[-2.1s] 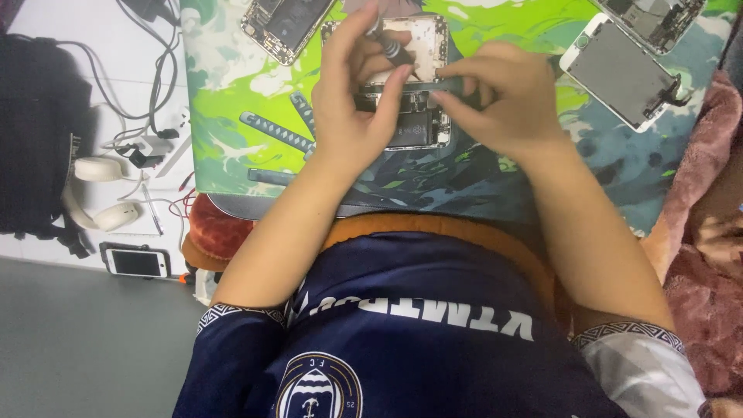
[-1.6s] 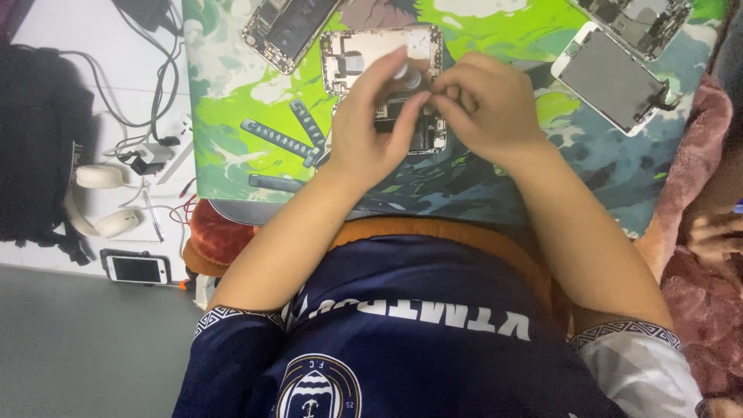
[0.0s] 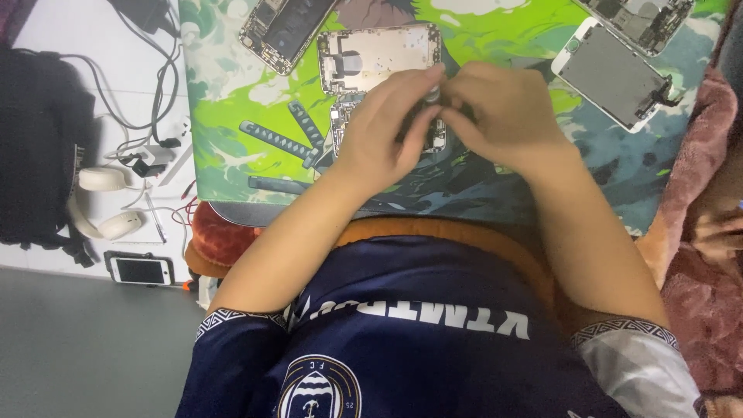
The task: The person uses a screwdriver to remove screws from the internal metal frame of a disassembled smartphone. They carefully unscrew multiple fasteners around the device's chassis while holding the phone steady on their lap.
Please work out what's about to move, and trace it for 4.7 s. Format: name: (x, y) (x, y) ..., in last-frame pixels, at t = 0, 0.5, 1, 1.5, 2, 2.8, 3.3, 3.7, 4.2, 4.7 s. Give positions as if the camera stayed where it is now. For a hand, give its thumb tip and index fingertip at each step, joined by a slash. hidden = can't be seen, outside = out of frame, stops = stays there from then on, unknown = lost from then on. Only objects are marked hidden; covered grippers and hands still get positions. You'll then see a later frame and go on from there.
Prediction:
small dark precision screwdriver with silver rings: (431, 99) (431, 111) (431, 110) (433, 110) (433, 112) (422, 108) (424, 109) (432, 115) stops
left hand: (433, 106)/(438, 73) (438, 125)/(439, 89) (437, 126)/(437, 90) (437, 128)/(439, 92) (438, 129)/(441, 92) (429, 121)/(417, 84) (432, 124)/(424, 86) (440, 130)/(438, 94) (441, 131)/(444, 96) (441, 130)/(448, 95)
right hand: (442, 106)/(446, 106) (447, 102)/(467, 105) (448, 100)/(469, 104) (448, 101)/(469, 103) (448, 101)/(471, 105) (438, 127)/(443, 128) (439, 128)/(446, 135) (456, 102)/(460, 99) (448, 104)/(459, 107) (446, 104)/(458, 106)

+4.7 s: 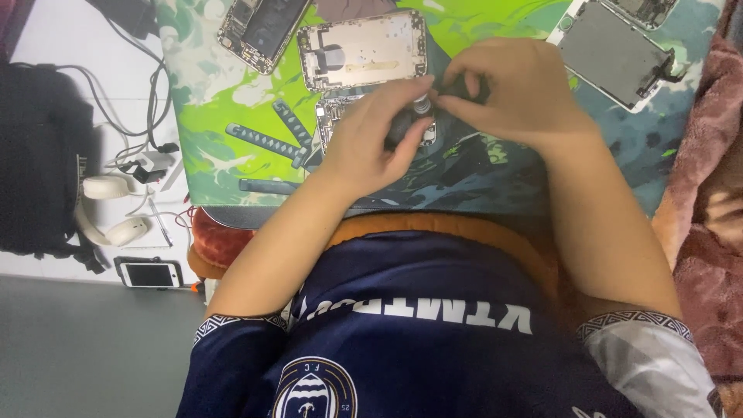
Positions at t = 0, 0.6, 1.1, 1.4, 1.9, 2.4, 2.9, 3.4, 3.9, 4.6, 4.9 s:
small dark precision screwdriver with silver rings: (421, 106) (427, 114) (432, 123) (432, 122) (441, 128) (371, 77) (301, 26) (327, 31) (342, 41) (375, 62) (380, 65)
left hand: (427, 122)/(430, 85) (462, 147)/(449, 141) (435, 120)/(438, 129) (439, 121)/(438, 126) (441, 129)/(445, 131) (435, 120)/(445, 90) (312, 38)/(254, 0) (334, 42)/outside (360, 58)/(289, 9) (394, 81)/(348, 34) (396, 80)/(353, 36)
right hand: (434, 94)/(447, 95) (434, 101)/(453, 93) (437, 100)/(449, 92) (435, 99)/(449, 91) (432, 101)/(449, 90) (444, 95)/(449, 93) (432, 99)/(446, 92) (433, 98)/(446, 92) (411, 85)/(417, 79) (409, 87)/(422, 89) (409, 87)/(422, 91)

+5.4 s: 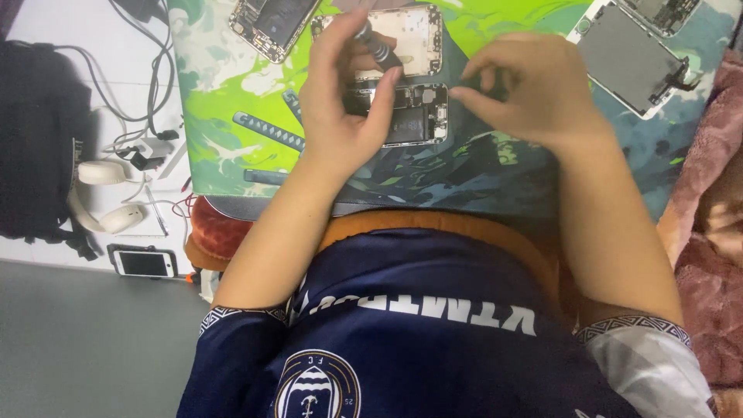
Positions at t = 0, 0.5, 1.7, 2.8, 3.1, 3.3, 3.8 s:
small dark precision screwdriver with silver rings: (381, 51) (388, 56) hidden hidden hidden (349, 32) (367, 17)
left hand: (392, 68)/(362, 17) (398, 73)/(379, 23) (434, 105)/(442, 114) (447, 108)/(434, 102) (432, 101)/(433, 51) (362, 50)/(325, 4) (371, 34)/outside

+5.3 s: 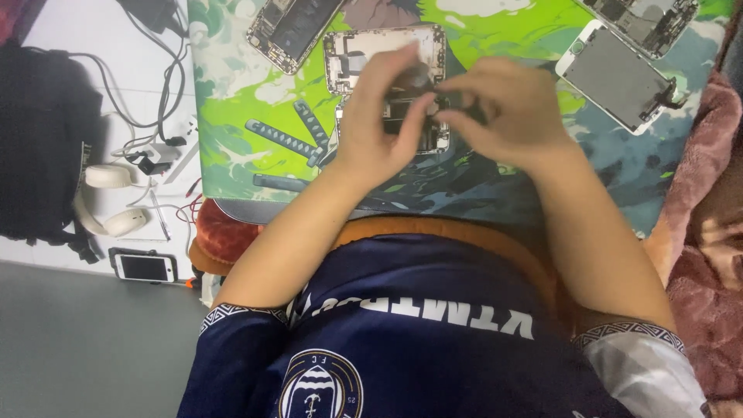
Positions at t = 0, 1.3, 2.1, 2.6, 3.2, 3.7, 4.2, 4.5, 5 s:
small dark precision screwdriver with silver rings: (412, 78) (435, 106) (447, 121) (429, 103) (361, 38) (369, 37) stops
left hand: (430, 94)/(416, 50) (443, 125)/(441, 77) (465, 146)/(450, 150) (435, 114)/(431, 71) (369, 50)/(332, 6) (380, 50)/(339, 7) (387, 53)/(333, 9) stops
right hand: (439, 109)/(444, 99) (453, 104)/(468, 93) (449, 104)/(468, 93) (454, 102)/(465, 96) (452, 103)/(468, 98) (432, 87)/(443, 82) (402, 68)/(406, 79) stops

